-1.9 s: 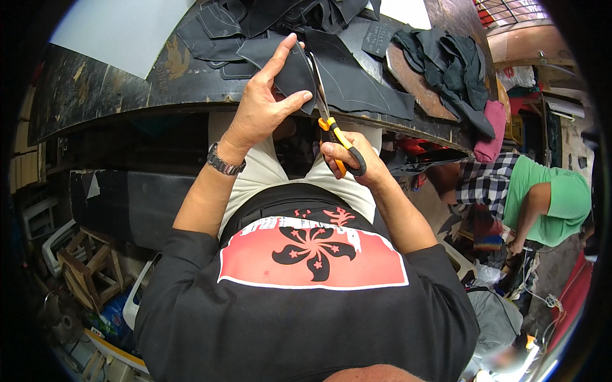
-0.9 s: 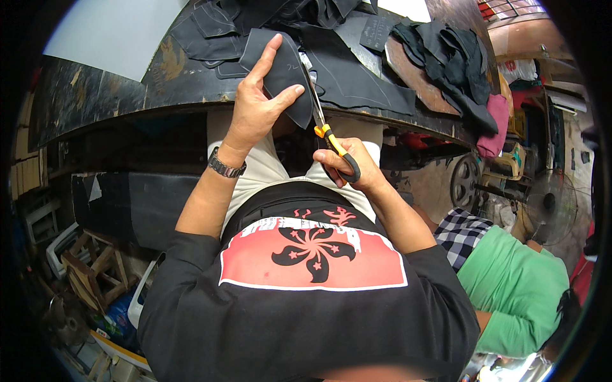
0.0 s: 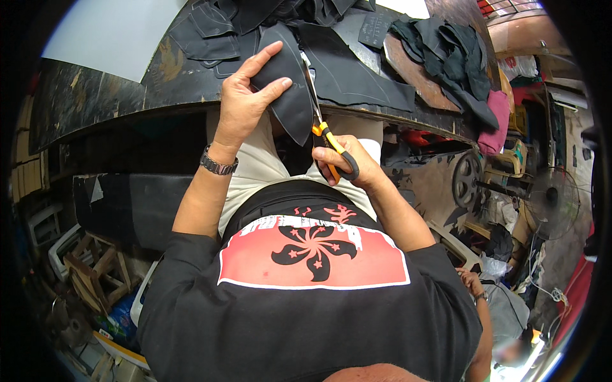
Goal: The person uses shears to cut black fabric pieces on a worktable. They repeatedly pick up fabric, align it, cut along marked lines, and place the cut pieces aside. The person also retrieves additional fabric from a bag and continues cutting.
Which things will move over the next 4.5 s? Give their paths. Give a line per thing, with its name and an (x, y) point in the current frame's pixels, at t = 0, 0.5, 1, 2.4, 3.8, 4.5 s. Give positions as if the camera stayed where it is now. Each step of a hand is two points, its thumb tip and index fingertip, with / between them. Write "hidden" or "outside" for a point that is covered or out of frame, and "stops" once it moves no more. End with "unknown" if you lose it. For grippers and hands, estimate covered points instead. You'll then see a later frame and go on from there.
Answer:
yellow and black shears: (320, 127) (322, 129) (321, 125) (324, 123) (334, 124) (351, 143)
pointed black fabric piece: (289, 84) (289, 82) (291, 87) (297, 94) (211, 33) (201, 34)
large marked black fabric piece: (350, 75) (350, 75) (350, 75) (350, 75) (350, 75) (359, 84)
left hand: (290, 83)/(281, 49) (290, 89)/(281, 48) (295, 102)/(290, 57) (304, 100)/(300, 61) (209, 9)/outside (335, 64)/(354, 46)
right hand: (312, 150)/(323, 164) (311, 154)/(326, 163) (313, 150)/(320, 160) (310, 146)/(319, 157) (319, 148)/(324, 154) (339, 166)/(341, 175)

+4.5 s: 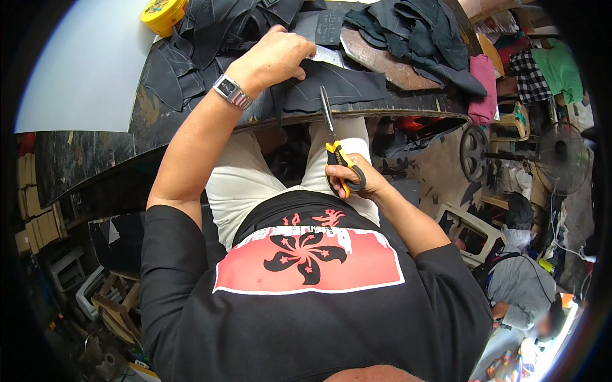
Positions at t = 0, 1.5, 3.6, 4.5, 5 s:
yellow and black shears: (334, 146) (310, 141) (315, 147) (308, 133) (307, 137)
large marked black fabric piece: (325, 86) (268, 71) (268, 89) (270, 94) (269, 102)
left hand: (300, 72)/(314, 50) (289, 100)/(262, 57) (283, 105)/(257, 58) (280, 105)/(260, 65) (283, 111)/(259, 74)
right hand: (326, 171)/(332, 179) (297, 168)/(306, 168) (305, 172)/(320, 181) (299, 157)/(308, 169) (293, 162)/(306, 171)

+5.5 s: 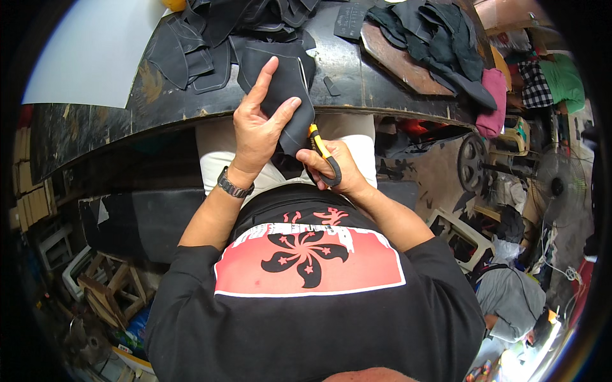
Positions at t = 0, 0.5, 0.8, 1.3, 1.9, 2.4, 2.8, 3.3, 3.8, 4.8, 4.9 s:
yellow and black shears: (314, 131) (318, 138) (314, 144) (314, 143) (313, 136) (313, 131) (313, 137) (314, 134) (320, 133) (328, 126) (337, 124)
large marked black fabric piece: (283, 88) (269, 98) (266, 94) (267, 89) (270, 89) (277, 98) (276, 101) (280, 103) stops
left hand: (298, 102)/(276, 61) (278, 95)/(275, 63) (280, 98)/(275, 60) (281, 98)/(271, 58) (285, 104)/(273, 61) (295, 114)/(279, 66) (295, 115)/(273, 66) (298, 118)/(278, 70) (303, 123)/(283, 74) (294, 131)/(296, 83) (285, 134)/(300, 86)
right hand: (296, 151)/(311, 167) (314, 165)/(324, 171) (306, 169)/(318, 176) (305, 170)/(319, 178) (303, 164)/(319, 169) (302, 157)/(311, 164) (301, 163)/(313, 169) (299, 159)/(314, 168) (301, 152)/(315, 164) (328, 150)/(332, 165) (341, 149)/(342, 165)

